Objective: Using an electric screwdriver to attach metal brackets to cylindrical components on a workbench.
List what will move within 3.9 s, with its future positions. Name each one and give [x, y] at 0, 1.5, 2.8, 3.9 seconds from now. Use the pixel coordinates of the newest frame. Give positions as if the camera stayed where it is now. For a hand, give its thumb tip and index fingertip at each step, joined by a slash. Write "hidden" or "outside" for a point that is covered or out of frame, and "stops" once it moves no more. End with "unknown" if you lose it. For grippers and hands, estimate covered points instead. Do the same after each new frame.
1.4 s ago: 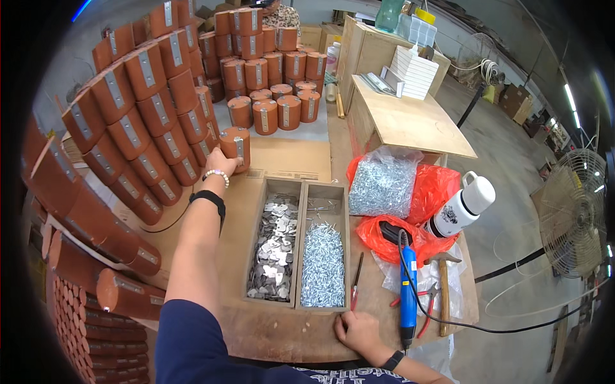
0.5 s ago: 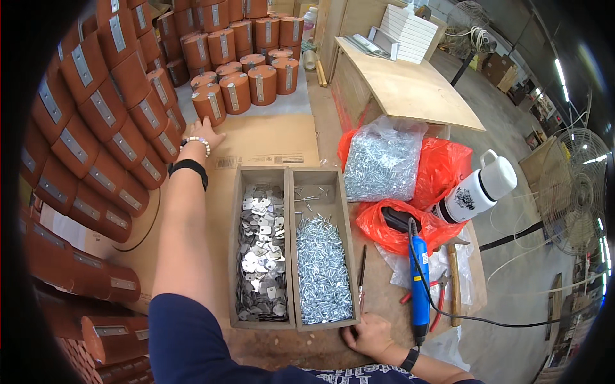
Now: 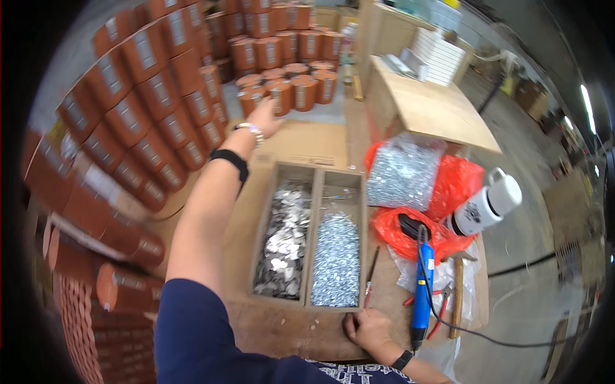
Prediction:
terracotta cylinder with metal strips: [121, 288] [162, 319] [340, 366] [340, 366]
blue electric screwdriver: [424, 290] [420, 285] [510, 360] outside
left hand: [282, 121]/[274, 99] [178, 305]/[128, 283] [332, 266]/[331, 260] [341, 372]/[343, 363]
right hand: [347, 317]/[354, 317] [416, 294]/[425, 282] [490, 361]/[514, 310] outside/[523, 352]

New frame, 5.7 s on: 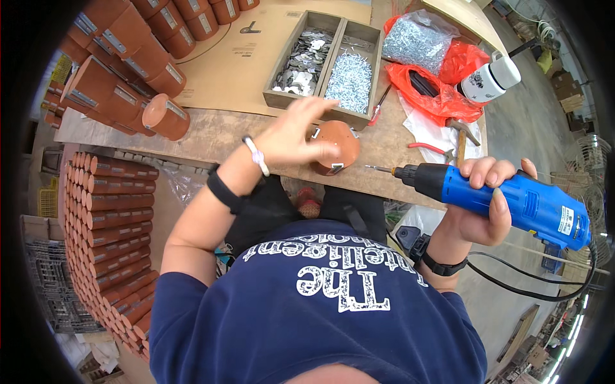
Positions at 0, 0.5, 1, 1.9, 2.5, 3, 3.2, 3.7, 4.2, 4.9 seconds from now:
blue electric screwdriver: [495, 197] [502, 205] [502, 206] [493, 195] [475, 163] [469, 151] [466, 147] [443, 128] [468, 145] [482, 171]
small silver screw: [368, 167] [379, 172] [380, 173] [363, 171] [343, 163] [339, 161] [337, 161] [335, 157] [332, 152] [341, 161]
left hand: [330, 144]/[332, 103] [305, 94]/[304, 87] [302, 83]/[304, 77] [325, 163]/[331, 144] [334, 170]/[334, 153] [337, 169]/[333, 153] [337, 170]/[334, 154] [336, 170]/[336, 155] [337, 172]/[335, 152] [345, 166]/[343, 158]
right hand: [501, 201]/[531, 155] [510, 208]/[537, 166] [513, 211]/[539, 169] [502, 197]/[528, 152] [445, 150]/[482, 110] [409, 136]/[451, 95] [399, 133]/[444, 91] [369, 138]/[409, 94] [413, 133]/[458, 85] [452, 165]/[495, 107]

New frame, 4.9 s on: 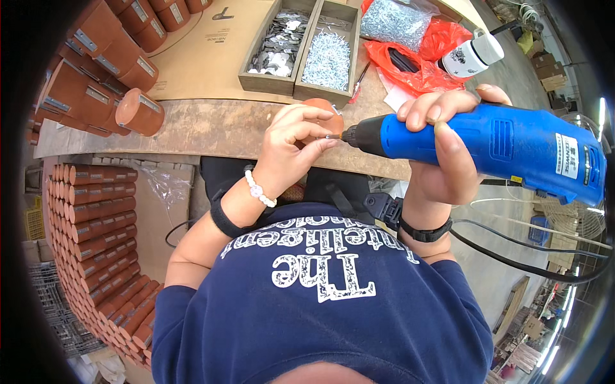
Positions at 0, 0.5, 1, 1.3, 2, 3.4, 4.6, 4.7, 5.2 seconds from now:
blue electric screwdriver: [480, 141] [482, 151] [473, 137] [462, 124] [459, 122] [421, 60] [442, 79] [446, 81] [477, 115]
left hand: [329, 144]/[327, 136] [336, 146]/[332, 142] [324, 154]/[319, 133] [321, 149]/[317, 136] stops
right hand: [450, 135]/[490, 78] [457, 153]/[493, 80] [434, 125]/[471, 70] [406, 113]/[447, 64] [388, 112]/[432, 64] [342, 80]/[370, 40] [364, 94]/[395, 50] [364, 96]/[396, 50] [450, 104]/[471, 66]

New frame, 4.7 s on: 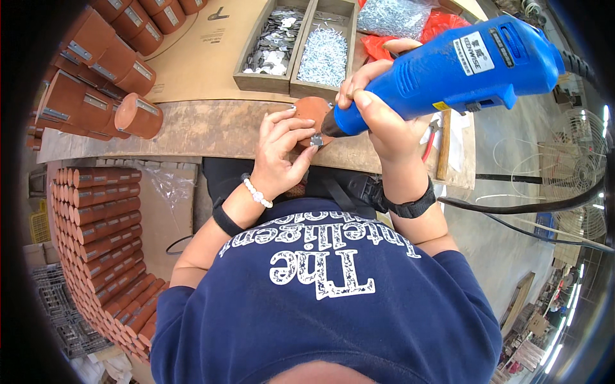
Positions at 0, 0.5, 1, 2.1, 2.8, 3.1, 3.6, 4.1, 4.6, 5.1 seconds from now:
terracotta cylinder with metal strips: [312, 116] [316, 120] [317, 117] [326, 126] [326, 126] [326, 126] [326, 126] [326, 126] [326, 126] [319, 118]
blue electric screwdriver: [442, 75] [477, 112] [489, 130] [501, 145] [501, 147] [490, 146] [490, 152] [488, 149] [492, 156] [493, 153]
small flat metal bracket: [316, 140] [316, 139] [307, 133] [281, 114] stops
small silver screw: hidden hidden hidden hidden [337, 72] [329, 108] [329, 113] [332, 126] [346, 130] hidden
left hand: [313, 148]/[312, 134] [314, 146]/[312, 133] [312, 148]/[309, 89] [321, 70]/[321, 62] [335, 70]/[339, 77] [326, 91]/[335, 102] [326, 98]/[337, 108] [325, 126]/[331, 124] [342, 129]/[348, 125] [330, 139]/[317, 90]
right hand: [355, 93]/[388, 44] [446, 100]/[469, 59] [472, 124]/[492, 82] [494, 136]/[510, 102] [515, 157]/[538, 113] [509, 146]/[530, 100] [497, 152]/[528, 103] [500, 160]/[521, 98] [508, 161]/[531, 106] [506, 155]/[527, 108]

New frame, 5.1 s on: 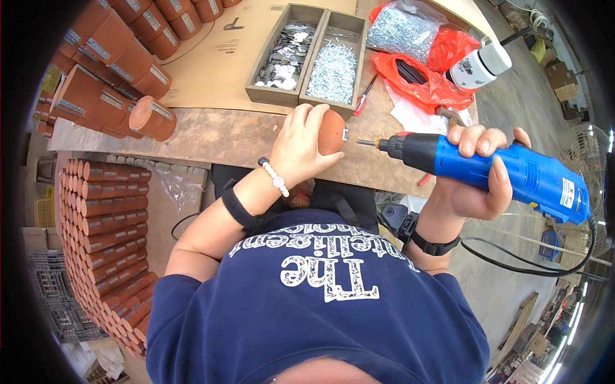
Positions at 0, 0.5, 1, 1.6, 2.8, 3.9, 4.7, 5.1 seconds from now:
terracotta cylinder with metal strips: [325, 132] [309, 130] stops
blue electric screwdriver: [490, 170] [493, 169] [498, 181] [500, 206] [497, 221] [476, 178] [488, 182] [498, 185]
small silver screw: hidden hidden hidden hidden hidden [322, 159] [348, 170] [353, 158]
left hand: [336, 153]/[325, 105] [303, 149]/[324, 97] [332, 92]/[333, 83] [314, 85]/[316, 80] [310, 69]/[308, 66] [310, 159]/[321, 158] [342, 170]/[348, 173] [287, 67]/[287, 64]
right hand: [502, 171]/[525, 124] [503, 168]/[526, 126] [501, 176]/[528, 139] [515, 214]/[535, 189] [514, 232]/[527, 215] [494, 196]/[519, 119] [497, 197]/[524, 125] [512, 198]/[536, 139]

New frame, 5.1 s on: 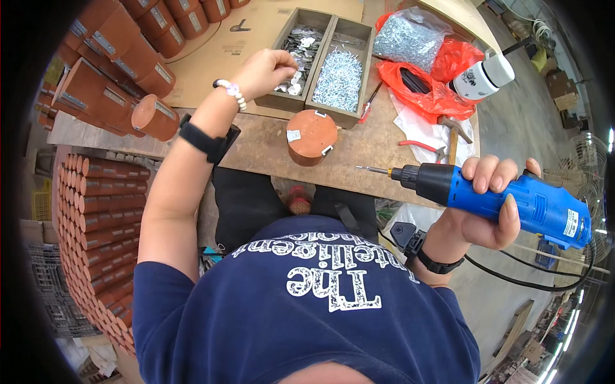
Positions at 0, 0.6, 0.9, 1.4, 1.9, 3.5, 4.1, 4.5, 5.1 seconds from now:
blue electric screwdriver: [500, 198] [502, 200] [500, 199] [498, 197] [495, 195] [439, 108] [436, 100] [435, 100] [415, 67]
small flat metal bracket: hidden hidden [303, 78] [325, 148] [320, 149] [312, 146] stops
small silver screw: [360, 167] [370, 167] [367, 168] [363, 170] [359, 172] [304, 141] [302, 141] [301, 141] hidden
left hand: [294, 72]/[294, 69] [291, 88]/[283, 82] [299, 84]/[293, 82] [324, 157]/[326, 141] [310, 162]/[318, 139] [309, 154]/[307, 140] [309, 155]/[308, 140] [311, 151]/[308, 140] [310, 142]/[307, 142]

